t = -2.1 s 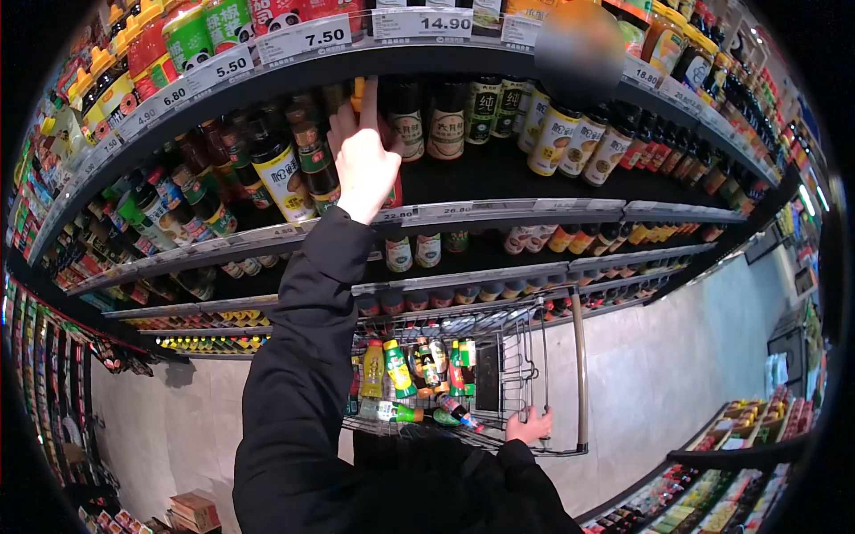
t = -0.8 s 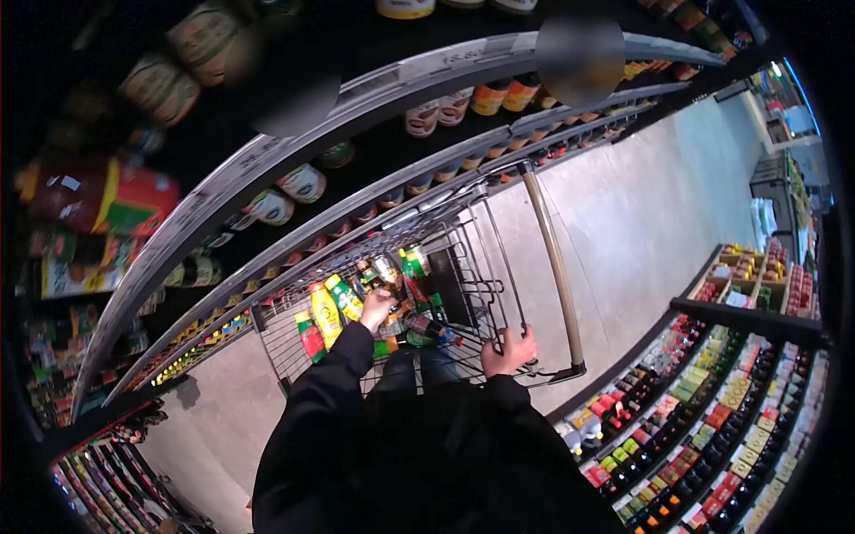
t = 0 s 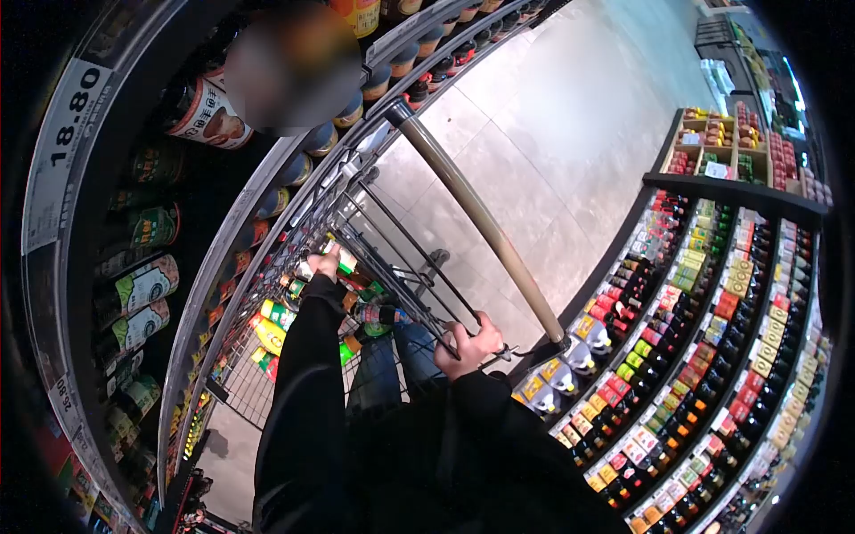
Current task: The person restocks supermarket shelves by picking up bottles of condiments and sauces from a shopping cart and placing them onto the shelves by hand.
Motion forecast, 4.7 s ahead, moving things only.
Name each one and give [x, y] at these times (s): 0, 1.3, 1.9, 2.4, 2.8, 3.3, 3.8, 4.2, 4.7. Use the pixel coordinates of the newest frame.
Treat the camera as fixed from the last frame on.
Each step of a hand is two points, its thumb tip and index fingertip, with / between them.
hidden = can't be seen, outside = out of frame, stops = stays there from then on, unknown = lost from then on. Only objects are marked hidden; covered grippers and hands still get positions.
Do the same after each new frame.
tall dark bottle with green cap: [350, 264] [256, 491] hidden hidden hidden hidden hidden hidden hidden
left hand: [337, 245]/[327, 242] [256, 511]/[253, 475] [275, 505]/[271, 492] [280, 500]/[272, 487] [282, 495]/[273, 479] [283, 484]/[278, 473] [291, 484]/[285, 473] [290, 482]/[284, 470] [281, 448]/[280, 435]
right hand: [449, 341]/[449, 327] outside/[226, 526] unknown

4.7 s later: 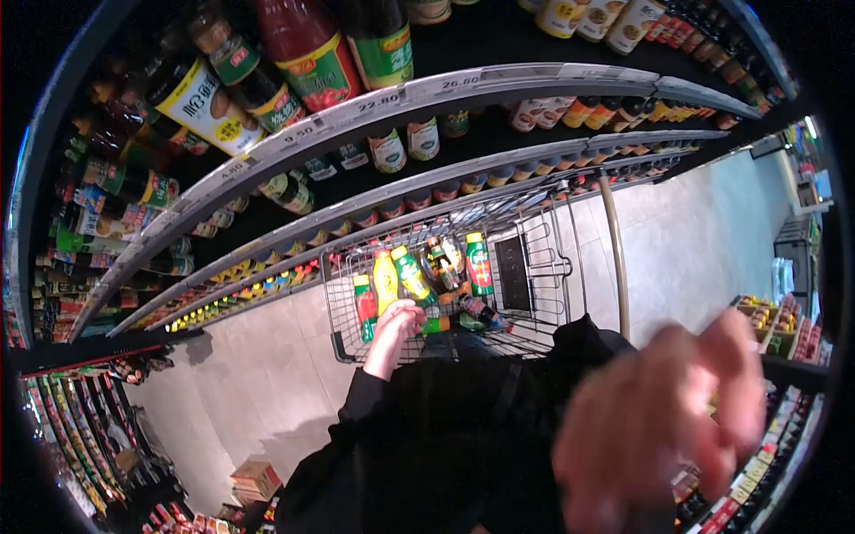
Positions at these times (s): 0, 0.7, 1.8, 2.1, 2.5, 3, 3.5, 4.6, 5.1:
small dark bottle with brown cap: hidden [441, 303] [468, 296] [484, 283] [547, 89] [454, 3] [434, 15] stops
left hand: [409, 311]/[413, 304] [426, 291]/[423, 299] [468, 311]/[466, 296] [481, 327]/[468, 290] [428, 313]/[415, 294] [388, 341]/[383, 332] [390, 340]/[384, 332] [382, 299]/[372, 303] [380, 309]/[364, 308]
right hand: [701, 393]/[664, 349] [516, 347]/[519, 346] [516, 342]/[519, 337] [468, 312]/[475, 281] [497, 109]/[527, 63] [425, 37]/outside [411, 42]/outside [532, 344]/[533, 343] [532, 344]/[533, 344]

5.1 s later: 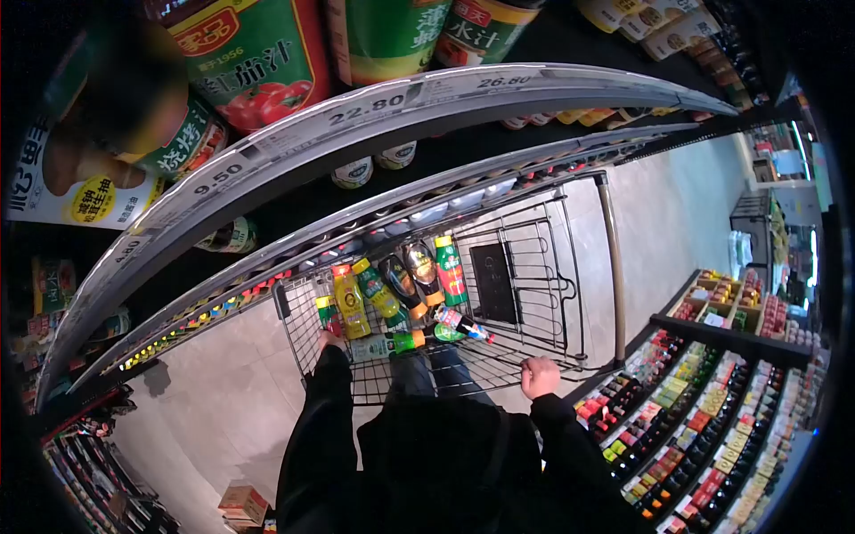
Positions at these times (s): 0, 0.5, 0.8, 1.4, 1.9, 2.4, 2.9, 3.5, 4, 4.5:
green squeeze bottle with red label: [330, 322] [380, 333] [447, 334] [779, 150] outside outside outside outside outside outside
left hand: [344, 332]/[325, 331] [385, 342]/[371, 329] [453, 377]/[434, 356] [403, 432]/[397, 424] [403, 453]/[397, 448] [419, 443]/[413, 436] [450, 424]/[445, 417] [430, 409]/[426, 399] [420, 406]/[415, 396] [391, 358]/[387, 350]
right hand: [525, 367]/[527, 367] [465, 358]/[469, 338] [425, 367]/[453, 306] unknown

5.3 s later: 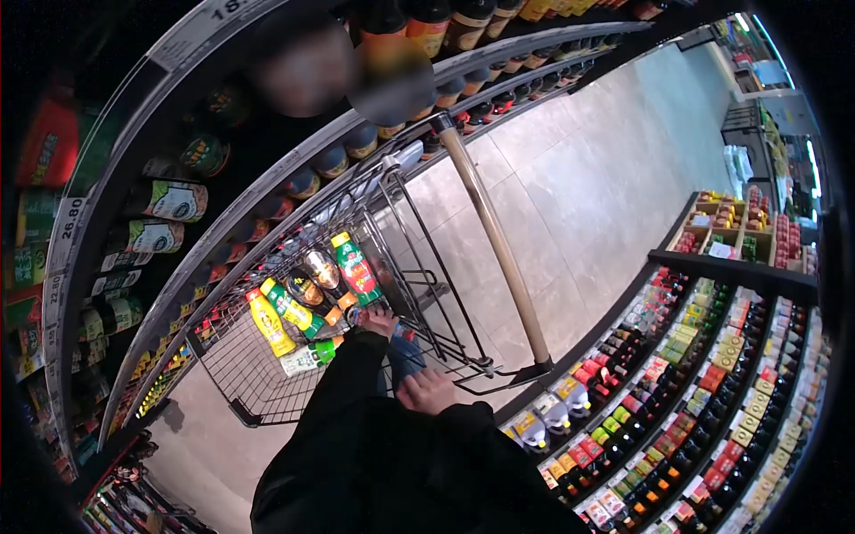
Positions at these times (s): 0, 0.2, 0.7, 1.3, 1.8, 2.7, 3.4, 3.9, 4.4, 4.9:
dark bottle with red cap and blue label: [378, 324] [374, 327] [345, 361] [244, 433] [294, 412] [236, 339] [58, 307] hidden hidden hidden
wire shopping cart: [347, 300] [347, 300] [349, 289] [390, 265] [439, 235] [509, 194] [544, 183] [544, 170] [550, 162] [541, 169]
left hand: [379, 311]/[375, 310] [391, 335]/[387, 328] [349, 371]/[350, 351] [254, 442]/[235, 434] [312, 422]/[286, 416] [246, 357]/[208, 336] unknown
right hand: [400, 386]/[412, 385] [399, 386]/[410, 384] [405, 381]/[413, 379] [476, 333]/[483, 333] [538, 289]/[543, 288] [395, 320]/[397, 286] [459, 284]/[459, 275] [467, 267]/[471, 265] [436, 263]/[436, 266] [464, 251]/[463, 254]

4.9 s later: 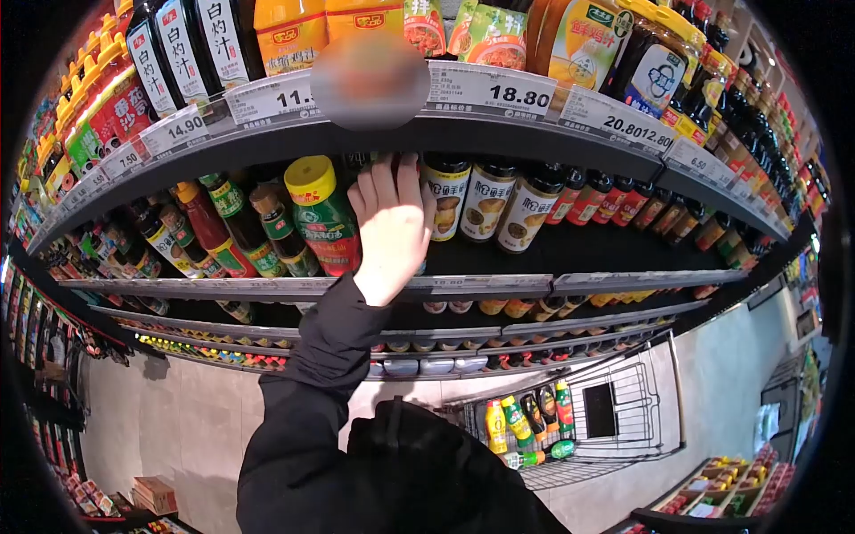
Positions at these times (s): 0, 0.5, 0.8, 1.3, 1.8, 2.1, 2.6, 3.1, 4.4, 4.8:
dark bottle with red cap and blue label: [401, 220] [395, 240] [393, 242] [381, 224] stops
yellow squeeze bottle with red cap: [496, 427] [496, 427] [496, 427] [496, 427] [494, 423] [490, 420] [495, 426] [574, 377] [444, 219] [446, 219]
left hand: [425, 191]/[408, 156] [404, 194]/[393, 165] [397, 197]/[386, 164] [440, 346]/[446, 338] [430, 427]/[431, 426] [423, 436]/[423, 434] [417, 424]/[421, 422] [401, 407]/[407, 400] [372, 397]/[376, 392] [375, 395]/[379, 391]
right hand: [480, 446]/[479, 448] [474, 453]/[473, 456] [471, 458]/[471, 460] [467, 457]/[467, 457] [484, 445]/[506, 436] [481, 441]/[502, 434] [483, 438]/[488, 436] [544, 404]/[552, 370] [426, 267]/[438, 229] [427, 261]/[461, 218]

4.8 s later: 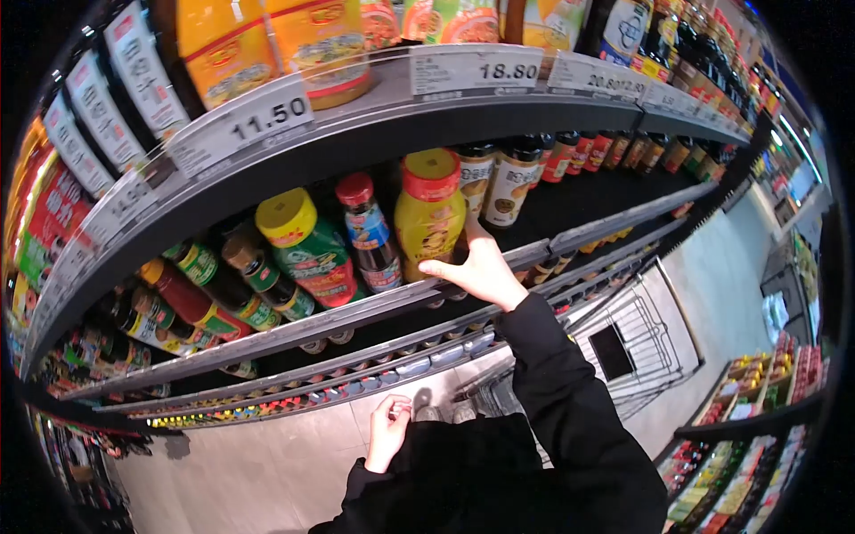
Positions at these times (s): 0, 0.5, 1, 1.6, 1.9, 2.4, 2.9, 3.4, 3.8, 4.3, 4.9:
green squeeze bottle with yellow label: [542, 382] [542, 382] [542, 382] [542, 382] [527, 377] [525, 376] [570, 365] [573, 207] [516, 204] [486, 188] [488, 191]
wire shopping cart: [594, 360] [584, 369] [588, 366] [595, 349] [594, 343] [590, 343] [605, 352] [587, 379] stops
left hand: [407, 409]/[409, 404] [422, 408]/[426, 405] [469, 405]/[471, 401] [509, 406]/[485, 397] [505, 405]/[485, 398] [507, 404]/[486, 399] [506, 404]/[485, 393] [457, 461]/[449, 466] [473, 491]/[465, 489] [464, 478]/[461, 483] [465, 382]/[460, 376]
right hand: [426, 265]/[445, 211] [497, 421]/[517, 409] [496, 419]/[498, 422] [542, 397]/[553, 385] [535, 399]/[545, 384] [532, 400]/[535, 394] [571, 406]/[560, 384] [550, 262]/[550, 230] [505, 250]/[519, 210] [492, 250]/[515, 227] [500, 247]/[523, 200]

